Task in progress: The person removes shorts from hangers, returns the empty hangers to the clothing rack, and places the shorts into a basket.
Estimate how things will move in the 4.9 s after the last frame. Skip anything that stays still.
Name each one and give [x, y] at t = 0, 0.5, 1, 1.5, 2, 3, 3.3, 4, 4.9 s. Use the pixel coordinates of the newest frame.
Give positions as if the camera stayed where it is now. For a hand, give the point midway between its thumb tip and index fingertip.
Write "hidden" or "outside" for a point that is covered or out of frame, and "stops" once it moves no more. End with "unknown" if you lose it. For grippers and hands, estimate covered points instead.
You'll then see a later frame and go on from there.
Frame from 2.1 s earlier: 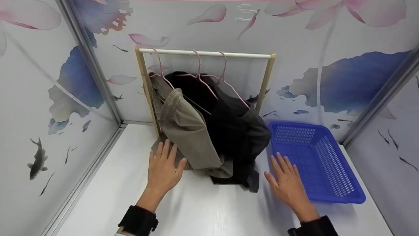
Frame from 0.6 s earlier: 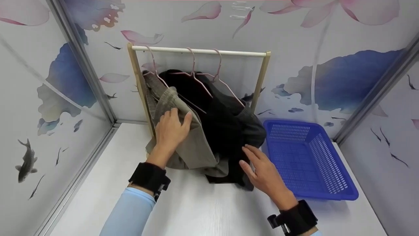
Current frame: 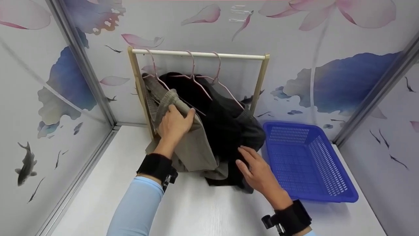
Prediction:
khaki shorts: [189, 140] [189, 140] [188, 139] [188, 138] [188, 136] [175, 135] [178, 139] [185, 145] [220, 160]
pink wire hanger: [162, 83] [160, 83] [160, 83] [162, 82] [166, 81] [177, 97] [183, 104] [185, 117] [201, 128]
left hand: [188, 110] [186, 109] [188, 113] [189, 114] [193, 113] [209, 137] [216, 143] [227, 149] [220, 145]
right hand: [241, 155] [239, 154] [236, 150] [232, 144] [230, 141] [225, 152] [223, 155] [232, 162] [260, 164]

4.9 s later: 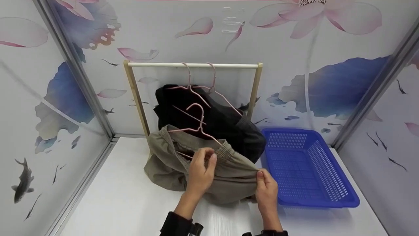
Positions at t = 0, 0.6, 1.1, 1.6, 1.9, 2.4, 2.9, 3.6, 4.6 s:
khaki shorts: [217, 170] [213, 174] [212, 176] [214, 178] [212, 179] [207, 182] [207, 187] stops
pink wire hanger: [198, 138] [206, 142] [211, 146] [214, 149] [215, 149] [218, 154] [225, 162] [228, 168] [228, 170]
left hand: [218, 154] [187, 135] [184, 137] [186, 138] [184, 137] [186, 139] [195, 147] [198, 152] [186, 151]
right hand: [259, 172] [271, 171] [277, 174] [277, 175] [275, 174] [260, 169] [249, 167] [248, 174] [248, 176]

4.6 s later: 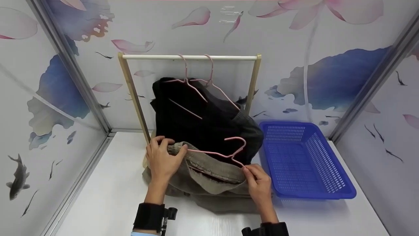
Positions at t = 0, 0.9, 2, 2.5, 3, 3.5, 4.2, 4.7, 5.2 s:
khaki shorts: [203, 181] [203, 180] [203, 180] [202, 180] [202, 180] [203, 180] [205, 180] [207, 183] [209, 187]
pink wire hanger: [227, 163] [224, 165] [227, 165] [229, 168] [231, 167] [233, 167] [235, 167] [235, 165] [238, 162]
left hand: [184, 145] [175, 145] [166, 143] [166, 145] [163, 147] [164, 148] [164, 148] [167, 151] [174, 155]
right hand: [246, 169] [244, 171] [246, 171] [242, 171] [246, 169] [249, 168] [250, 168] [251, 168] [255, 165]

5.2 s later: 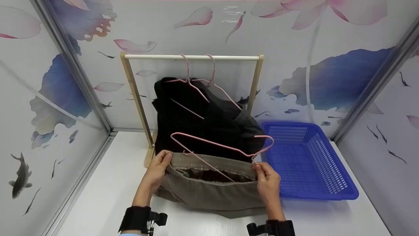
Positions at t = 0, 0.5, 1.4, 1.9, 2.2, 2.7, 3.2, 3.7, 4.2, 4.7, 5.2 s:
pink wire hanger: [240, 163] [239, 164] [236, 162] [235, 162] [235, 163] [231, 164] [229, 166] [228, 168] [228, 167] [225, 164] [220, 160]
left hand: [176, 155] [179, 154] [187, 151] [180, 143] [186, 141] [203, 146] [212, 152] [212, 154] [212, 154] [207, 152] [201, 149]
right hand: [257, 166] [255, 167] [252, 164] [251, 164] [250, 164] [248, 166] [245, 167] [244, 169] [244, 167] [246, 167] [249, 168]

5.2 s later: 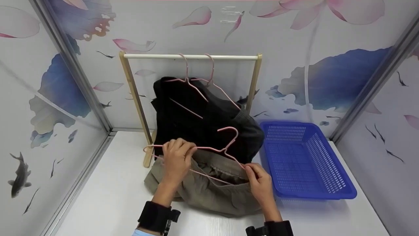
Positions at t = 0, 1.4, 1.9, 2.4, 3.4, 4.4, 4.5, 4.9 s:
pink wire hanger: [219, 159] [208, 153] [207, 151] [206, 149] [206, 145] [205, 137] [204, 136] [202, 130]
left hand: [200, 148] [188, 143] [186, 140] [185, 136] [184, 133] [182, 141] stops
right hand: [248, 167] [256, 171] [257, 171] [253, 174] [259, 176] [257, 170] [257, 169] [256, 167]

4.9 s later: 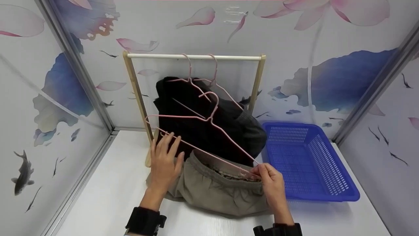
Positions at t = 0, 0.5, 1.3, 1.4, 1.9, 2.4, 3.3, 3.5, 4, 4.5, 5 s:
pink wire hanger: [204, 130] [202, 123] [196, 103] [195, 100] [190, 95] [185, 91] [181, 92] stops
left hand: [185, 144] [185, 144] [184, 146] [183, 146] [184, 146] [183, 146] [183, 148] [183, 149] [187, 149] [192, 150] [194, 154]
right hand: [259, 168] [257, 162] [252, 143] [251, 140] [247, 131] [238, 125] [225, 125] [224, 127] [224, 132] [234, 143] [240, 157]

